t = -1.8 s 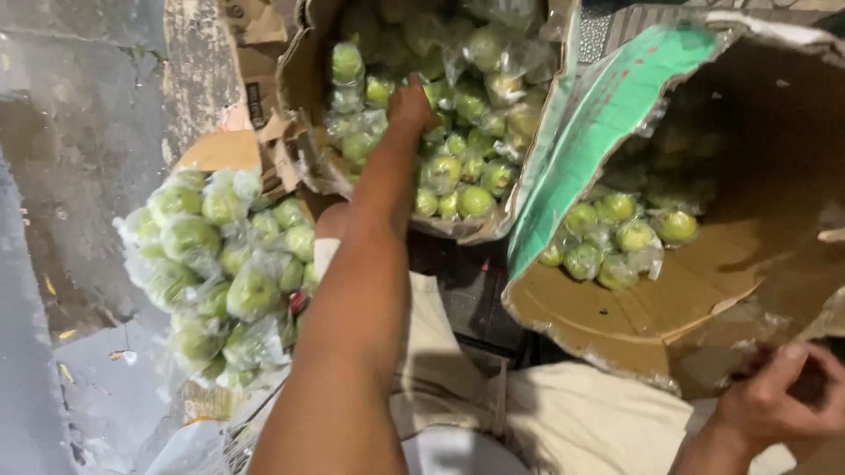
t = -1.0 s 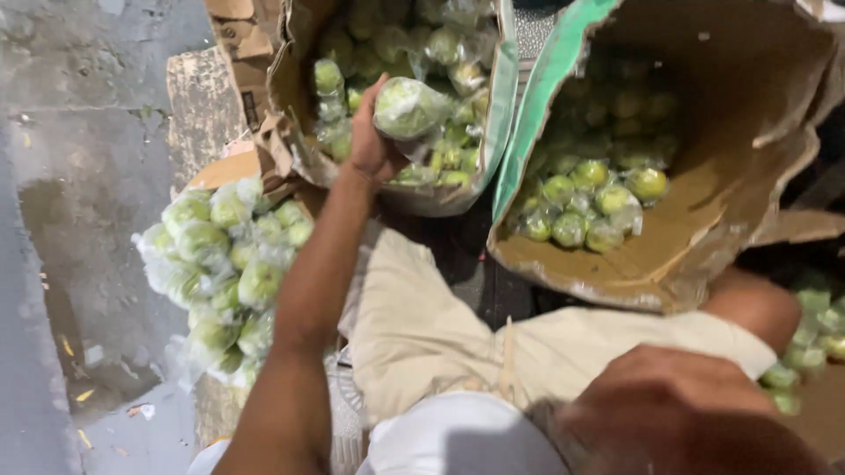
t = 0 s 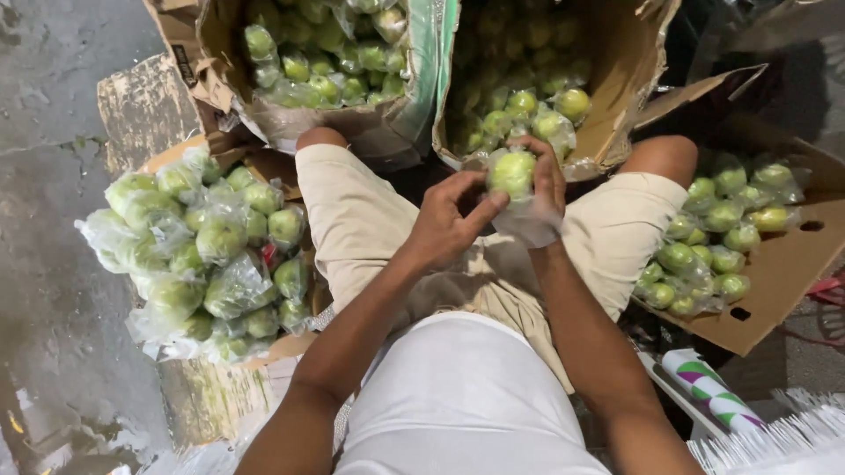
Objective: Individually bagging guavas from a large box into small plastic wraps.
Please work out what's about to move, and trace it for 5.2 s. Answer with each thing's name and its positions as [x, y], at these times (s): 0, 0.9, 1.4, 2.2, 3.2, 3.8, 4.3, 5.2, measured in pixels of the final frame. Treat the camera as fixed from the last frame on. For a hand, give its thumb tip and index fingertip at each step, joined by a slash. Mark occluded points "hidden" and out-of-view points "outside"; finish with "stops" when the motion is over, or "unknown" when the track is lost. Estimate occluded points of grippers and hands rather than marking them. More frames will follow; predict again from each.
pale green guava in plastic wrap: [512, 175] [534, 188] [645, 125] [558, 107] hidden hidden hidden hidden
yellowish guava in plastic wrap: hidden hidden hidden hidden hidden [456, 159] [488, 208] [494, 224]
left hand: [506, 199]/[500, 184] [519, 234]/[528, 223] [452, 194]/[450, 180] [446, 201]/[446, 187] [379, 166]/[380, 143] [449, 158]/[441, 128] [480, 213]/[490, 222] [467, 190]/[498, 218]
right hand: [549, 156]/[511, 139] [578, 162]/[532, 158] [648, 109]/[674, 95] [553, 124]/[563, 87] [529, 123]/[537, 111] [434, 198]/[456, 97] [497, 211]/[510, 180] [531, 224]/[524, 194]

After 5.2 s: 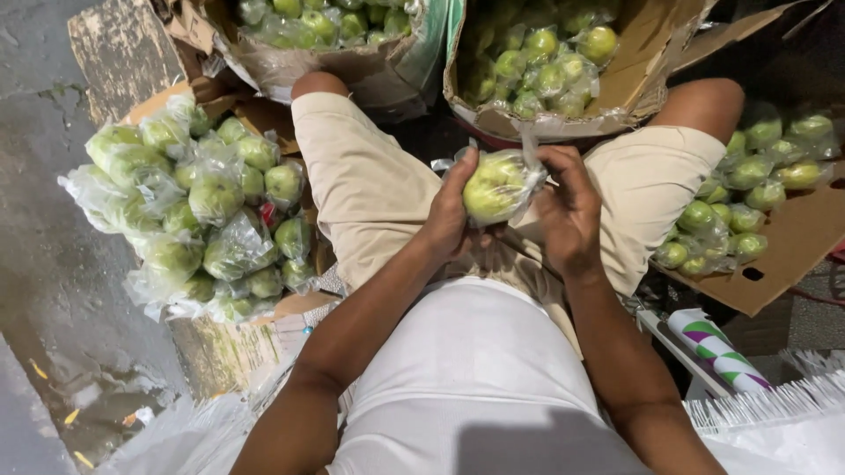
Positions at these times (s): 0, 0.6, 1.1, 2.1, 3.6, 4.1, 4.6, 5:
yellowish guava in plastic wrap: [496, 186] [491, 189] [496, 191] [670, 245] hidden hidden hidden hidden
left hand: [467, 149]/[501, 179] [481, 173]/[503, 189] [482, 152]/[511, 195] [488, 161]/[494, 186] [388, 114]/[387, 111] [418, 85]/[404, 94] [411, 93]/[394, 101] [416, 93]/[388, 94]
right hand: [536, 186]/[529, 152] [544, 179]/[499, 182] [524, 187]/[505, 149] [692, 240]/[681, 249] [544, 108]/[553, 94] [529, 119]/[535, 104] [517, 121]/[522, 104] [513, 124]/[523, 109]

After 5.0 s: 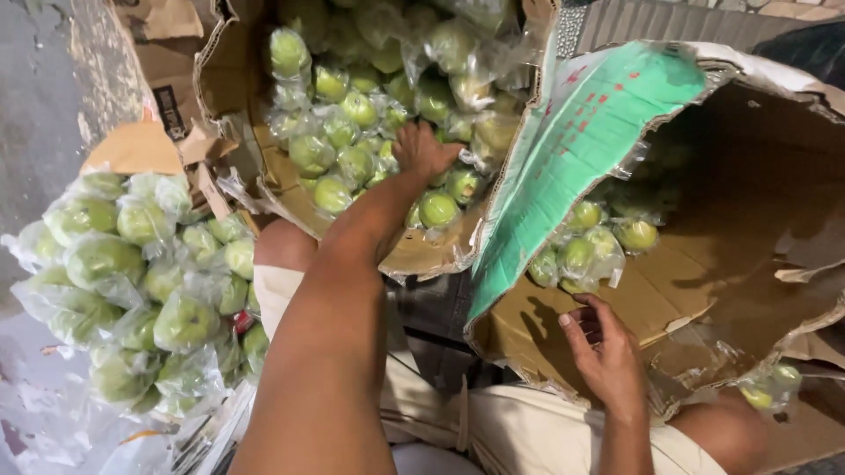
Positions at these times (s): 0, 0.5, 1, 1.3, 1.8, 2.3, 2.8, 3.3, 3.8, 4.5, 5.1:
large green guava in plastic wrap: hidden hidden [401, 141] [411, 167] [600, 433] outside outside [621, 448] [617, 434] [619, 468] [624, 450]
left hand: [461, 148]/[426, 129] [458, 151]/[430, 150] [414, 146]/[381, 130] [371, 119]/[426, 131] [486, 365]/[501, 415] outside outside/[572, 470] outside/[586, 474] [629, 441]/[622, 377] [581, 414]/[629, 423] [602, 423]/[604, 372]
right hand: [566, 324]/[582, 299] [566, 322]/[578, 298] [573, 326]/[587, 298] [573, 331]/[589, 305] [614, 448]/[639, 399] outside outside outside/[629, 412] outside/[612, 415] outside outside/[693, 446]

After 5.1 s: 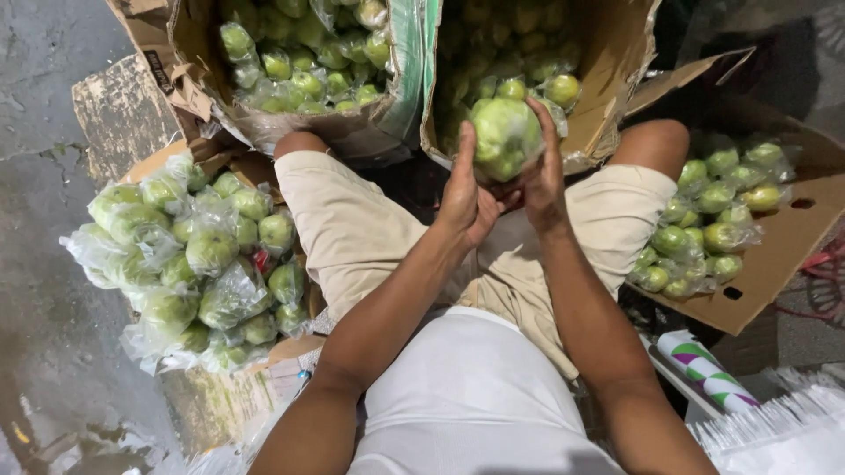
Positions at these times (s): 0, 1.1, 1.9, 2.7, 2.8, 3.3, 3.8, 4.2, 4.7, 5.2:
oval green guava in loose plastic wrap: hidden hidden hidden [415, 130] [459, 145] [492, 224] [480, 234] [485, 238] [510, 214] [501, 219]
left hand: [464, 110]/[494, 131] [284, 96]/[294, 91] [344, 170]/[338, 145] [334, 89]/[429, 104] [383, 144]/[444, 132] [510, 257]/[471, 190] [445, 210]/[483, 246] [465, 229]/[482, 235] [480, 243]/[483, 269] [497, 254]/[484, 191]
right hand: [526, 163]/[530, 96] [529, 115]/[535, 97] [506, 128]/[513, 112] [411, 216]/[446, 82] [435, 185]/[461, 126] [535, 202]/[500, 169] [510, 221]/[509, 176] [549, 218]/[470, 193] [556, 196]/[504, 190] [546, 190]/[505, 196]

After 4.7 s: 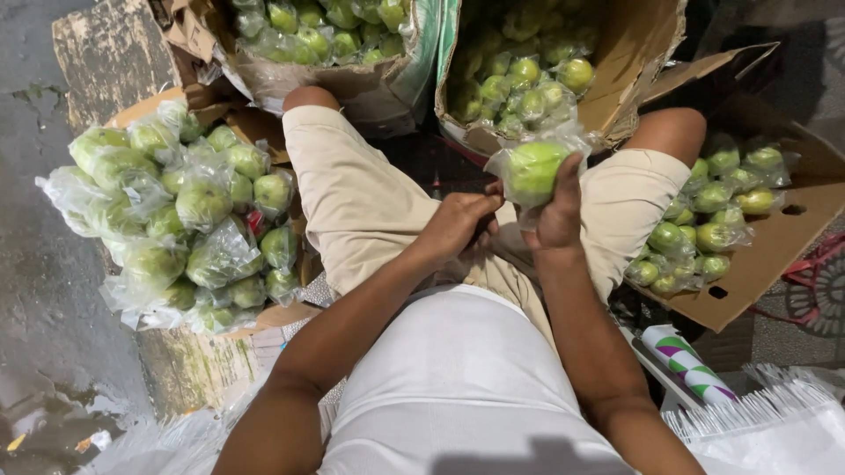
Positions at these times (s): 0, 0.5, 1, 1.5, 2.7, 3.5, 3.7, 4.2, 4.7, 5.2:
oval green guava in loose plastic wrap: [536, 172] [530, 173] [528, 164] [607, 68] hidden hidden hidden hidden hidden hidden
round light green guava in plastic wrap: hidden hidden hidden hidden hidden [383, 48] [432, 98] [494, 194] [501, 195] [544, 79]
left hand: [499, 202]/[498, 229] [524, 206]/[518, 143] [512, 183]/[518, 134] [441, 169]/[441, 135] [368, 122]/[387, 106] [377, 8]/[395, 23] [415, 48]/[439, 83] [492, 148]/[473, 201] [481, 166]/[467, 203] [414, 153]/[414, 147]
right hand: [586, 155]/[531, 149] [579, 146]/[535, 152] [576, 154]/[526, 154] [585, 68]/[614, 56] [523, 89]/[535, 66] [501, 76]/[513, 39] [442, 165]/[476, 47] [545, 157]/[496, 200] [512, 169]/[496, 189] [537, 95]/[558, 67]

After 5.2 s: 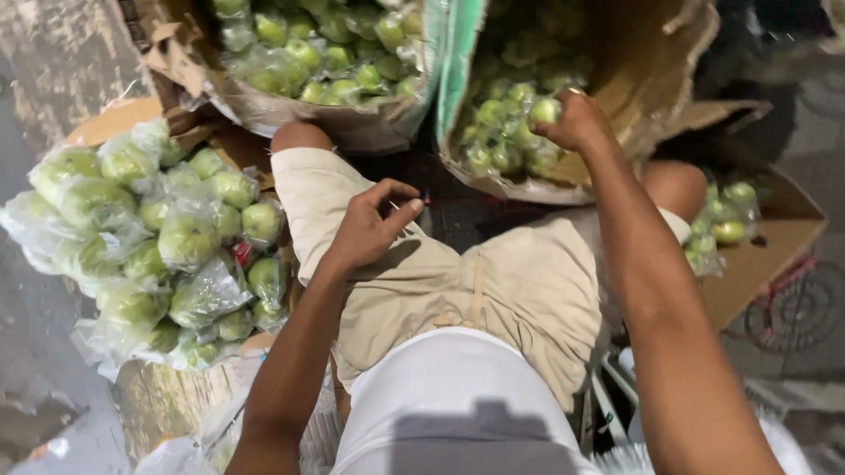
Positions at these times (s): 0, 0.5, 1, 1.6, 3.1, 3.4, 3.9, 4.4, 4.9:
round green guava in plastic wrap: [398, 138] [398, 138] [399, 141] [388, 47] [534, 243] [570, 264] [607, 269] [627, 242] hidden
left hand: [416, 210]/[416, 201] [378, 82]/[382, 65] [415, 139]/[398, 132] outside/[400, 54] [560, 287]/[532, 237] [581, 305]/[594, 264] [593, 367]/[602, 325] [588, 319]/[587, 292] [525, 295]/[534, 260]
right hand: [538, 130]/[561, 101] [551, 161]/[566, 148] [534, 144]/[547, 126] [533, 138]/[544, 111] [562, 208]/[520, 194] [580, 261]/[572, 215] [626, 274]/[607, 265] [640, 257]/[630, 248] [684, 240]/[691, 227]

